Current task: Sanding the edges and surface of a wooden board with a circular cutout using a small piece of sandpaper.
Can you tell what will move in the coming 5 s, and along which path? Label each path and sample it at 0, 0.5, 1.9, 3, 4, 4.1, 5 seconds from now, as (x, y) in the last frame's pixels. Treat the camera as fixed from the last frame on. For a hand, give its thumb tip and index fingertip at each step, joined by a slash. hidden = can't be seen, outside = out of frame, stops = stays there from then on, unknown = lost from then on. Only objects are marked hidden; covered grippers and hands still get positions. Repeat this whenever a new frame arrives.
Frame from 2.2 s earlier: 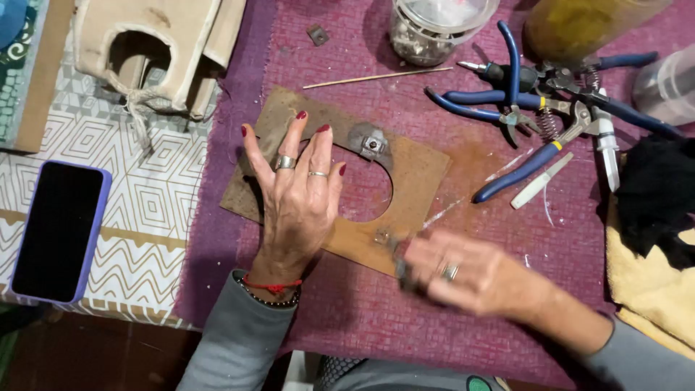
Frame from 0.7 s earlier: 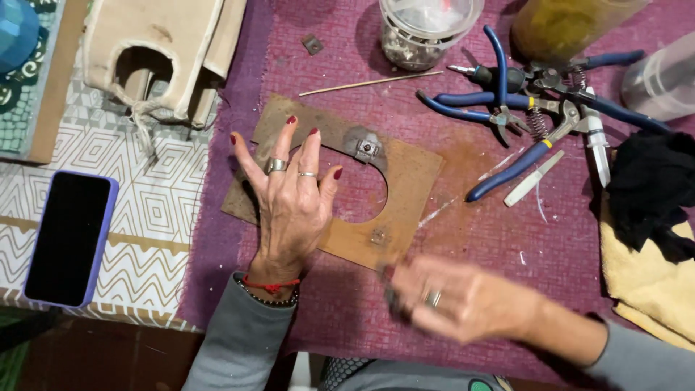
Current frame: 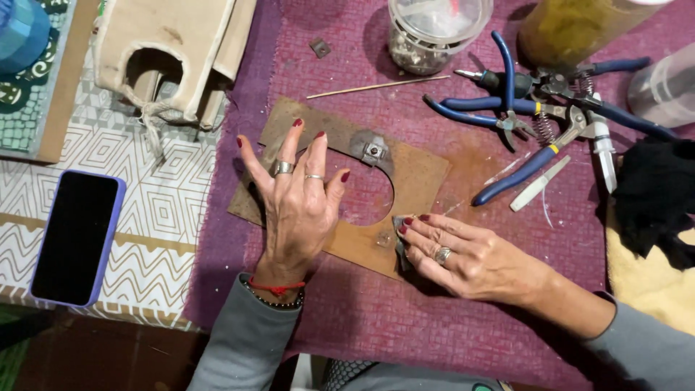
small gray piece of sandpaper: (401, 243) (399, 243) (412, 243) (393, 222) (398, 233) (397, 222) (406, 223)
right hand: (427, 262)/(412, 245) (421, 264)/(412, 254) (435, 257)/(427, 252) (430, 254)/(427, 240) (439, 264)/(442, 251) (434, 249)/(416, 229) (442, 244)/(431, 233)

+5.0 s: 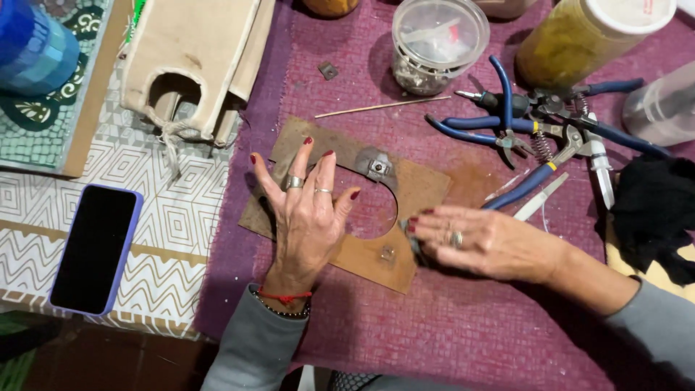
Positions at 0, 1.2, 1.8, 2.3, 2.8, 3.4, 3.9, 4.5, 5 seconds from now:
small gray piece of sandpaper: (412, 237) (410, 265) (418, 261) (432, 233) (401, 291) (395, 279) (404, 260) (427, 250) (390, 247)
right hand: (447, 257)/(436, 247) (433, 278)/(432, 274) (433, 269)/(429, 264) (447, 258)/(438, 236) (422, 321)/(413, 302) (418, 298)/(409, 288) (411, 285)/(405, 268) (438, 251)/(437, 208) (423, 274)/(409, 256)

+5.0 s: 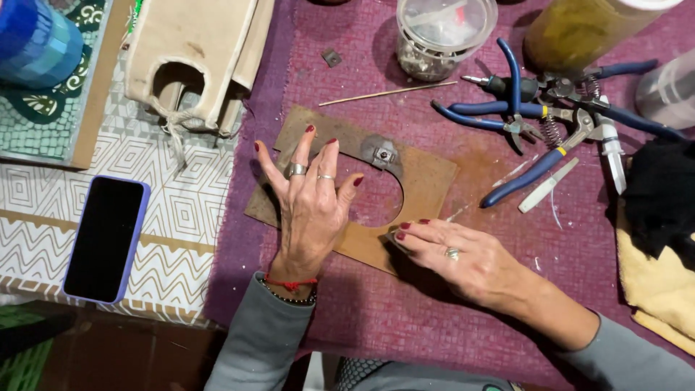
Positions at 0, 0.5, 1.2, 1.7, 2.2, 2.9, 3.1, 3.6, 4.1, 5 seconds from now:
right hand: (427, 265)/(413, 247) (424, 263)/(419, 254) (423, 265)/(426, 257) (424, 252)/(426, 242) (420, 268)/(425, 256) (424, 260)/(426, 250) (427, 254)/(425, 245) (423, 264)/(432, 260) (424, 263)/(433, 261) (424, 253)/(429, 247)

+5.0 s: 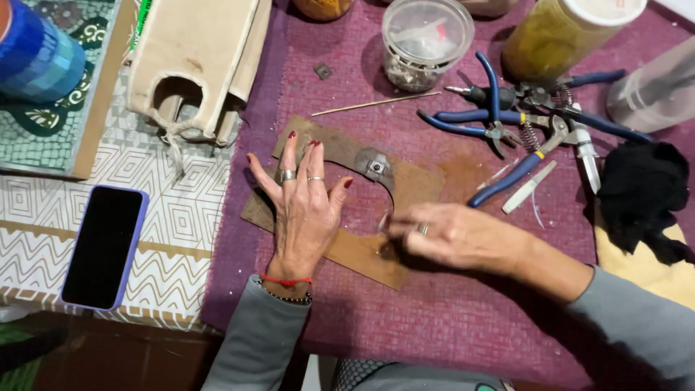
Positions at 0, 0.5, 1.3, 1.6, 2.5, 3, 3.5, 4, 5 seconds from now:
small gray piece of sandpaper: (386, 227) (393, 229) (400, 204) (399, 212) (415, 174) (398, 161) (398, 168) (405, 180) (416, 173)
right hand: (412, 245)/(416, 240) (414, 257)/(399, 234) (425, 238)/(408, 215) (423, 252)/(411, 229) (424, 199)/(414, 185) (409, 203)/(400, 176) (412, 201)/(410, 183) (423, 209)/(417, 191) (431, 203)/(422, 172)

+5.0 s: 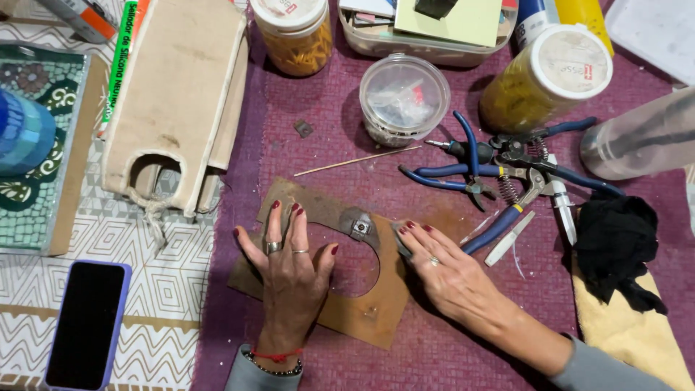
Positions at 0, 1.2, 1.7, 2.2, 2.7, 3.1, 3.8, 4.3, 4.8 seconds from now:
small gray piece of sandpaper: (400, 239) (409, 241) (395, 265) (402, 264) (397, 240) (387, 236) (418, 231) (420, 234) (408, 256)
right hand: (416, 270)/(406, 238) (421, 274)/(418, 250) (402, 296)/(400, 269) (417, 295)/(417, 280) (406, 271)/(399, 236) (399, 275)/(386, 247) (424, 268)/(421, 235) (418, 278)/(419, 237) (424, 284)/(409, 259)

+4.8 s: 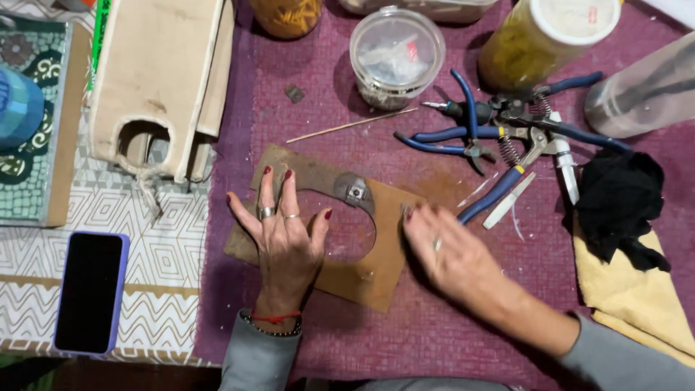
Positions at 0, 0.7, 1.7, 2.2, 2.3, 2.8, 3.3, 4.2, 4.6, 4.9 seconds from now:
small gray piece of sandpaper: (406, 214) (388, 232) (392, 274) (377, 282) (374, 290) (367, 290) (376, 278) (382, 280) (369, 303) (373, 299)
right hand: (423, 242)/(408, 217) (403, 253)/(388, 239) (421, 304)/(398, 279) (415, 303)/(384, 293) (407, 330)/(381, 310) (400, 320)/(377, 299) (405, 303)/(388, 288) (396, 289)/(384, 287) (388, 327)/(376, 315) (394, 319)/(379, 311)

